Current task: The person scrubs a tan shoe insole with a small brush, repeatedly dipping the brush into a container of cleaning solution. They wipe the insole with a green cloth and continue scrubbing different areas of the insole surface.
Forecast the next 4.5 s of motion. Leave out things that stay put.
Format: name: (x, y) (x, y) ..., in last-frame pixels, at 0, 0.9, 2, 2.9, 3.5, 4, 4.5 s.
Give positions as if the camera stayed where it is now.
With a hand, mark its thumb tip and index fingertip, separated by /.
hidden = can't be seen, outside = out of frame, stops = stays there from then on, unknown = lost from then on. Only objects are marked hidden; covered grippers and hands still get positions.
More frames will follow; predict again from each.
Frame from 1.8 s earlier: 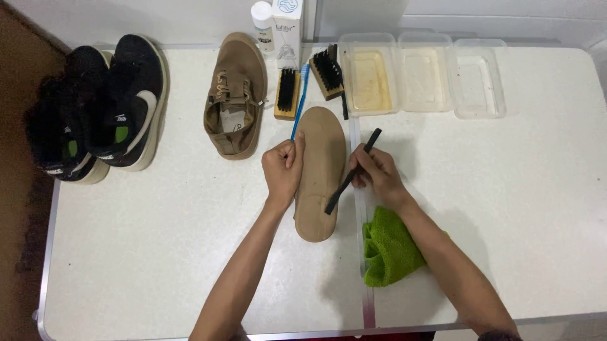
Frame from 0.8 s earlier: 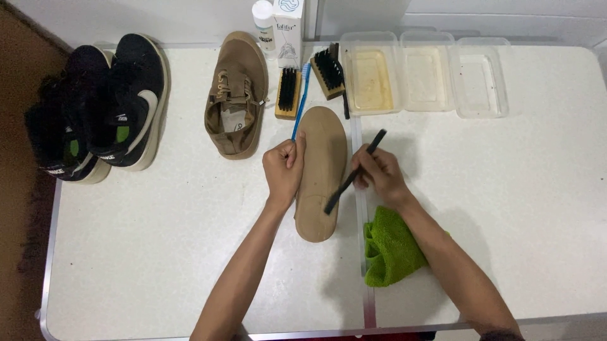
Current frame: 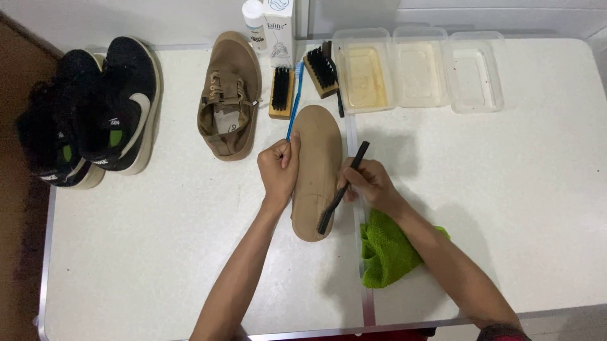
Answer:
small black long-handled brush: (343, 188) (344, 191) (338, 196) (341, 199) (343, 200) (342, 193) (347, 181)
right hand: (344, 169)/(339, 187) (346, 172)/(340, 191) (339, 178)/(337, 198) (342, 181)/(336, 202) (346, 184)/(339, 204) (344, 177)/(339, 194) (350, 161)/(341, 178)

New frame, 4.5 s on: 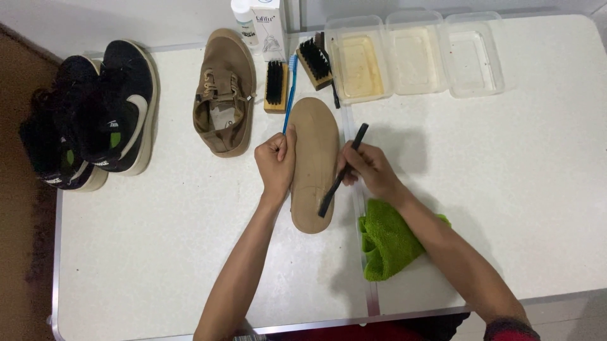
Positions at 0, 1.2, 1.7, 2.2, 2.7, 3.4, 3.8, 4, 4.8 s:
small black long-handled brush: (343, 170) (348, 160) (347, 166) (343, 170) (344, 173) (335, 188) (335, 194) (334, 197) (337, 189)
right hand: (346, 150)/(338, 168) (354, 139)/(345, 158) (348, 142)/(342, 164) (345, 148)/(338, 168) (343, 151)/(338, 170) (335, 171)/(332, 191) (333, 175)/(332, 196) (331, 180)/(331, 199) (336, 171)/(332, 190)

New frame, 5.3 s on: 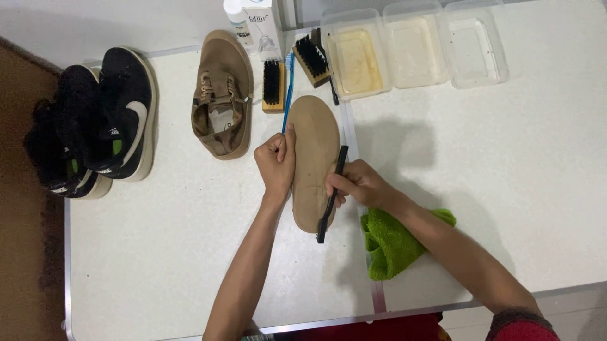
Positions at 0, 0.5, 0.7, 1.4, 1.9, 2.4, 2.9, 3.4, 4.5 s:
small black long-handled brush: (333, 194) (343, 166) (340, 181) (415, 85) (401, 89) (397, 91) (403, 87) (349, 165) (346, 171)
right hand: (328, 175)/(328, 196) (345, 141)/(336, 165) (338, 160)/(336, 181) (431, 84)/(414, 83) (409, 86)/(398, 83) (405, 88)/(394, 85) (428, 88)/(413, 77) (353, 142)/(344, 162) (346, 149)/(342, 168)

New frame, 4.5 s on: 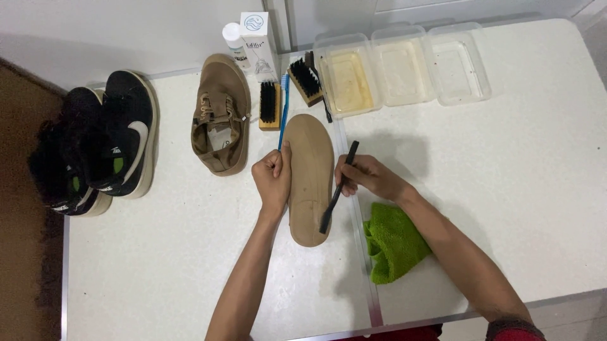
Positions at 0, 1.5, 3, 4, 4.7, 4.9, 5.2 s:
small black long-handled brush: (340, 187) (337, 190) (335, 196) (341, 184) (334, 184) (329, 204) (334, 192)
right hand: (340, 165)/(336, 184) (336, 171)/(335, 190) (333, 179)/(333, 196) (341, 159)/(334, 180) (336, 165)/(332, 181) (325, 186)/(326, 203) (336, 174)/(332, 190)

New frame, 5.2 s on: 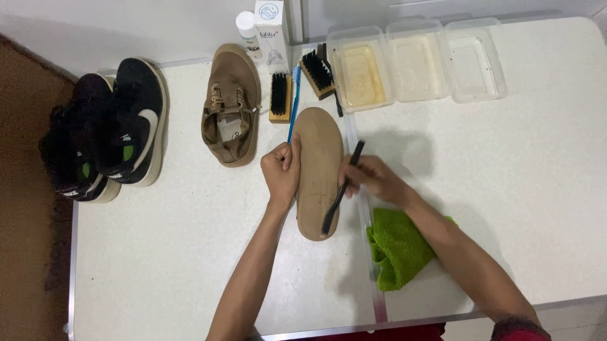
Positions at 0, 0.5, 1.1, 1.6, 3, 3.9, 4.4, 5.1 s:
small black long-handled brush: (343, 187) (348, 195) (336, 214) (336, 216) (351, 185) (351, 177) (349, 179) (342, 191)
right hand: (346, 168)/(341, 184) (345, 179)/(345, 197) (330, 198)/(331, 215) (330, 199)/(331, 216) (353, 162)/(346, 183) (352, 151)/(346, 174) (351, 155)/(345, 175) (343, 167)/(341, 189)

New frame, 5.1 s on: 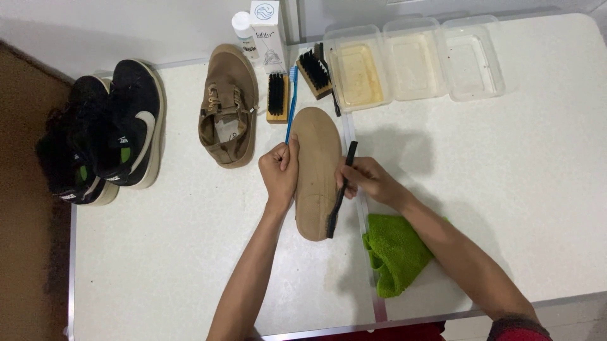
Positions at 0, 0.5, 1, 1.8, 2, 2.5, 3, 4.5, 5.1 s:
small black long-handled brush: (341, 189) (348, 177) (342, 194) (347, 183) (343, 189) (338, 199) (345, 175) (394, 115) (369, 112)
right hand: (342, 166)/(340, 188) (349, 155)/(344, 175) (339, 174)/(340, 195) (348, 160)/(344, 182) (344, 167)/(341, 187) (335, 179)/(334, 198) (345, 155)/(340, 171) (400, 112)/(397, 117) (377, 122)/(370, 118)

